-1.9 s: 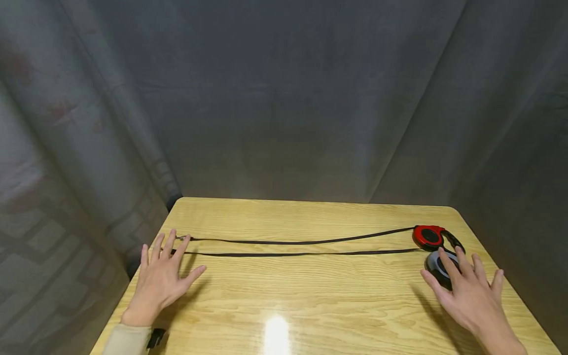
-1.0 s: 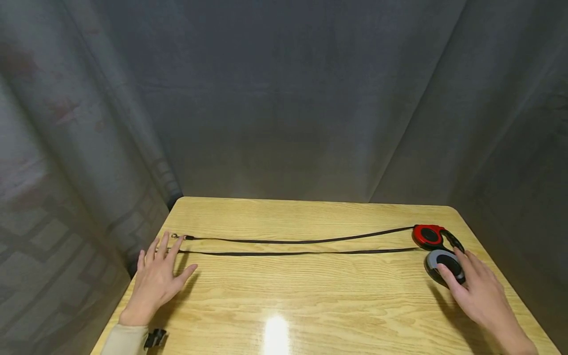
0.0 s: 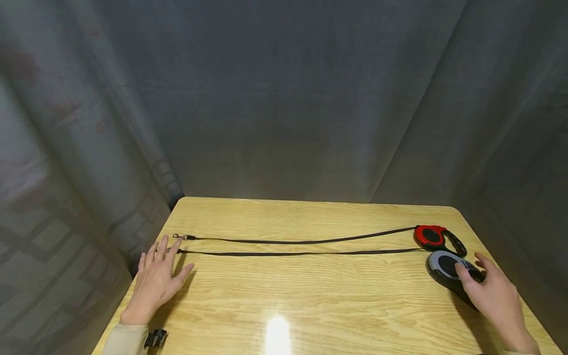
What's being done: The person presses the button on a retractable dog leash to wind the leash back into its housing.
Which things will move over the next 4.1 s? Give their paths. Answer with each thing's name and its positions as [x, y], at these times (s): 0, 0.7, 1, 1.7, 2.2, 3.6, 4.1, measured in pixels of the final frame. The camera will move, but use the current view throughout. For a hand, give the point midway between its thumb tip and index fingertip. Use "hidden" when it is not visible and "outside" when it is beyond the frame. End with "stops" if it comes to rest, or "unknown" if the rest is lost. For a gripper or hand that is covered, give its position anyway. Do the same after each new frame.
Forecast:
left hand: [187, 254] [187, 255] [185, 256] [179, 255] [172, 252] [168, 257] [165, 257]
right hand: [478, 259] [479, 261] [485, 266] [489, 277] [489, 287] [490, 289] [493, 292]

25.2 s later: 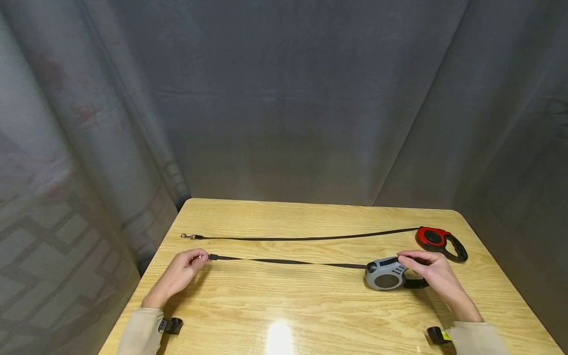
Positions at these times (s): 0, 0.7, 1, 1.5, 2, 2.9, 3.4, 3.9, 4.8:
gray retractable dog leash: [389, 274] [386, 275] [386, 274] [384, 274] [383, 274] [381, 276] [379, 274] [377, 275] [374, 275]
left hand: [208, 261] [210, 261] [211, 261] [214, 260] [216, 260] [218, 259] [220, 259] [223, 260] [226, 261]
right hand: [405, 259] [403, 259] [402, 259] [400, 259] [399, 258] [397, 259] [394, 259] [392, 259] [389, 258]

